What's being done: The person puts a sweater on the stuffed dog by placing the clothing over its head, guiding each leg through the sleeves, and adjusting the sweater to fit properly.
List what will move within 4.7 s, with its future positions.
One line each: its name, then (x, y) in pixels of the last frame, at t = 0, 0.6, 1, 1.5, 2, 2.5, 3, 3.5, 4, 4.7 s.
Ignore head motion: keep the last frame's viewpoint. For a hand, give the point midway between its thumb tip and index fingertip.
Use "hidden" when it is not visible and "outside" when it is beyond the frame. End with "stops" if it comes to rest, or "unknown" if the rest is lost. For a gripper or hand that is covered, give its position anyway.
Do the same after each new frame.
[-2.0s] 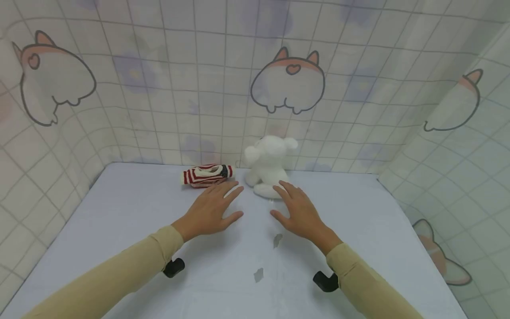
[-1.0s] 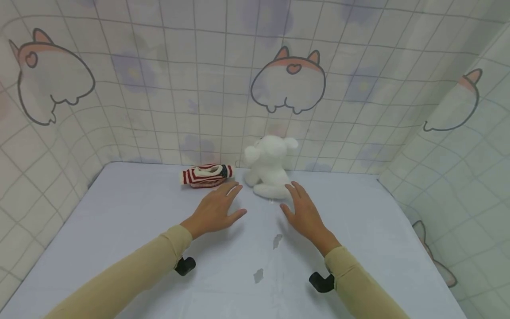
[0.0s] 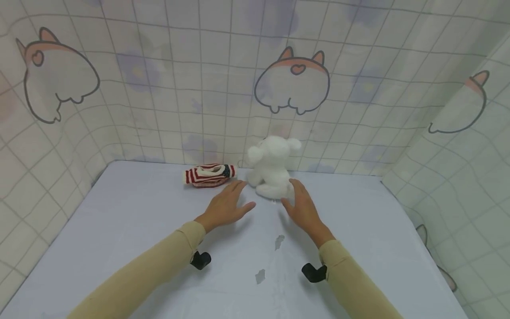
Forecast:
white stuffed dog: (272, 167) (272, 167) (272, 167) (273, 167) (271, 168) (273, 165) (275, 168) (265, 173) (262, 173) (256, 170)
left hand: (251, 192) (252, 188) (251, 188) (255, 189) (254, 189) (250, 181) (250, 177) (256, 182) (253, 181) (248, 176)
right hand: (285, 188) (284, 184) (281, 181) (276, 177) (277, 177) (278, 175) (280, 177) (271, 183) (271, 181) (266, 182)

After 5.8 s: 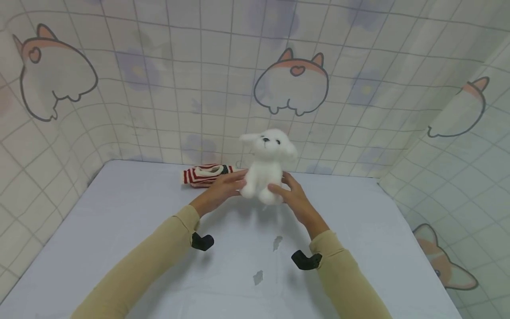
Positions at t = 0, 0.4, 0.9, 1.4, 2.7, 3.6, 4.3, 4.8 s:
white stuffed dog: (266, 167) (262, 171) (261, 178) (259, 186) stops
red and white striped sweater: (207, 175) (207, 175) (207, 175) (207, 175) (211, 173) (211, 177) (218, 196) (217, 213)
left hand: (248, 176) (249, 181) (249, 185) (247, 189) (218, 172) (207, 181) (210, 199) (211, 216)
right hand: (270, 177) (269, 182) (267, 186) (266, 192) (275, 195) (279, 201) (275, 210) (274, 213)

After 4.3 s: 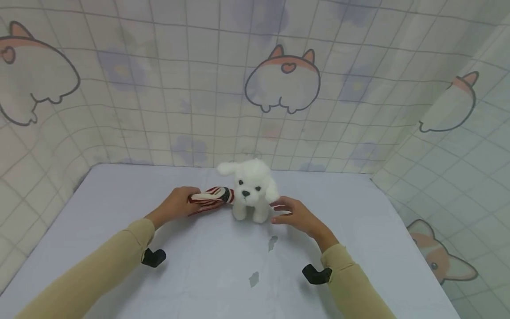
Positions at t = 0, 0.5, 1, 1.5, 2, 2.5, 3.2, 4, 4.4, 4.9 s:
red and white striped sweater: (211, 198) (210, 215) (229, 239) (256, 239) (256, 244) (255, 248) (255, 238) (251, 211) (247, 204) (247, 197)
left hand: (202, 201) (204, 219) (219, 233) (245, 235) (249, 230) (247, 235) (247, 228) (235, 205) (233, 190) (236, 176)
right hand: (270, 210) (268, 213) (265, 221) (264, 223) (260, 229) (259, 237) (265, 231) (270, 194) (263, 187) (259, 183)

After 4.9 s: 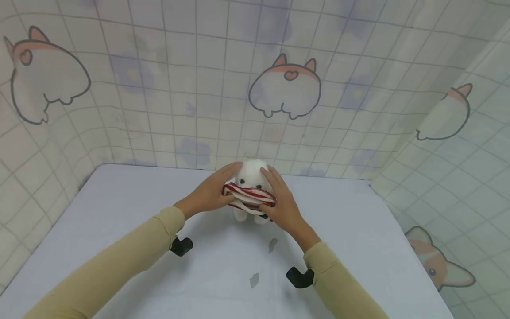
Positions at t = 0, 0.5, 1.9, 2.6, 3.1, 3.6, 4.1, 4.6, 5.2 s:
white stuffed dog: (253, 187) (253, 189) (259, 212) (260, 214) (259, 211) (256, 207) (255, 206) (256, 205) (254, 196)
red and white striped sweater: (249, 198) (252, 197) (260, 197) (262, 196) (260, 193) (240, 211) (239, 214) (237, 211) (238, 199)
left hand: (238, 177) (243, 181) (250, 197) (255, 203) (252, 196) (245, 193) (240, 198) (244, 207) (236, 194)
right hand: (261, 185) (261, 185) (272, 198) (272, 203) (269, 198) (267, 193) (270, 199) stops

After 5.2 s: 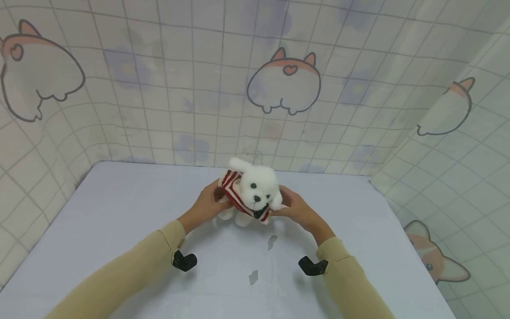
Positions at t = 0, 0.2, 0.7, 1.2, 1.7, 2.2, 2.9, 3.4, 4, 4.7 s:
white stuffed dog: (253, 193) (255, 193) (257, 211) (256, 209) (256, 210) (254, 211) (252, 217) (252, 218) stops
red and white striped sweater: (237, 197) (240, 197) (252, 209) (253, 207) (253, 208) (250, 209) (246, 212) (246, 210) (246, 212) (243, 213)
left hand: (235, 191) (235, 188) (244, 195) (239, 192) (237, 191) (236, 189) (240, 190) (241, 194) (249, 195) (239, 202)
right hand: (267, 197) (268, 192) (264, 195) (268, 188) (270, 187) (264, 197) (254, 196) (253, 199) (257, 201) (258, 194)

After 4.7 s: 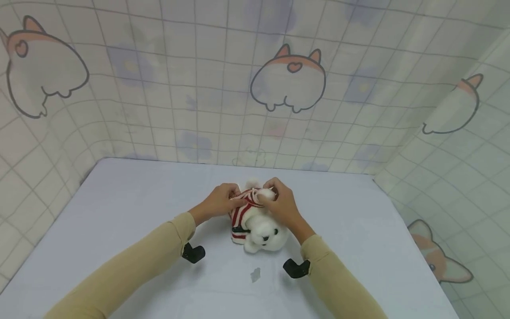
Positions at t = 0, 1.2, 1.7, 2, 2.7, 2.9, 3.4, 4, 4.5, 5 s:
white stuffed dog: (257, 219) (256, 218) (259, 216) (260, 217) (244, 217) (241, 216) (238, 216) (242, 215) (253, 215) (260, 218)
red and white striped sweater: (245, 211) (243, 212) (248, 209) (251, 208) (248, 204) (246, 203) (245, 204) (245, 202) (260, 205) (266, 209)
left hand: (242, 200) (234, 206) (242, 202) (245, 200) (244, 186) (245, 185) (243, 185) (245, 180) (241, 195) (255, 209)
right hand: (261, 192) (260, 194) (258, 190) (261, 188) (266, 194) (268, 197) (264, 201) (262, 198) (273, 202) (271, 188)

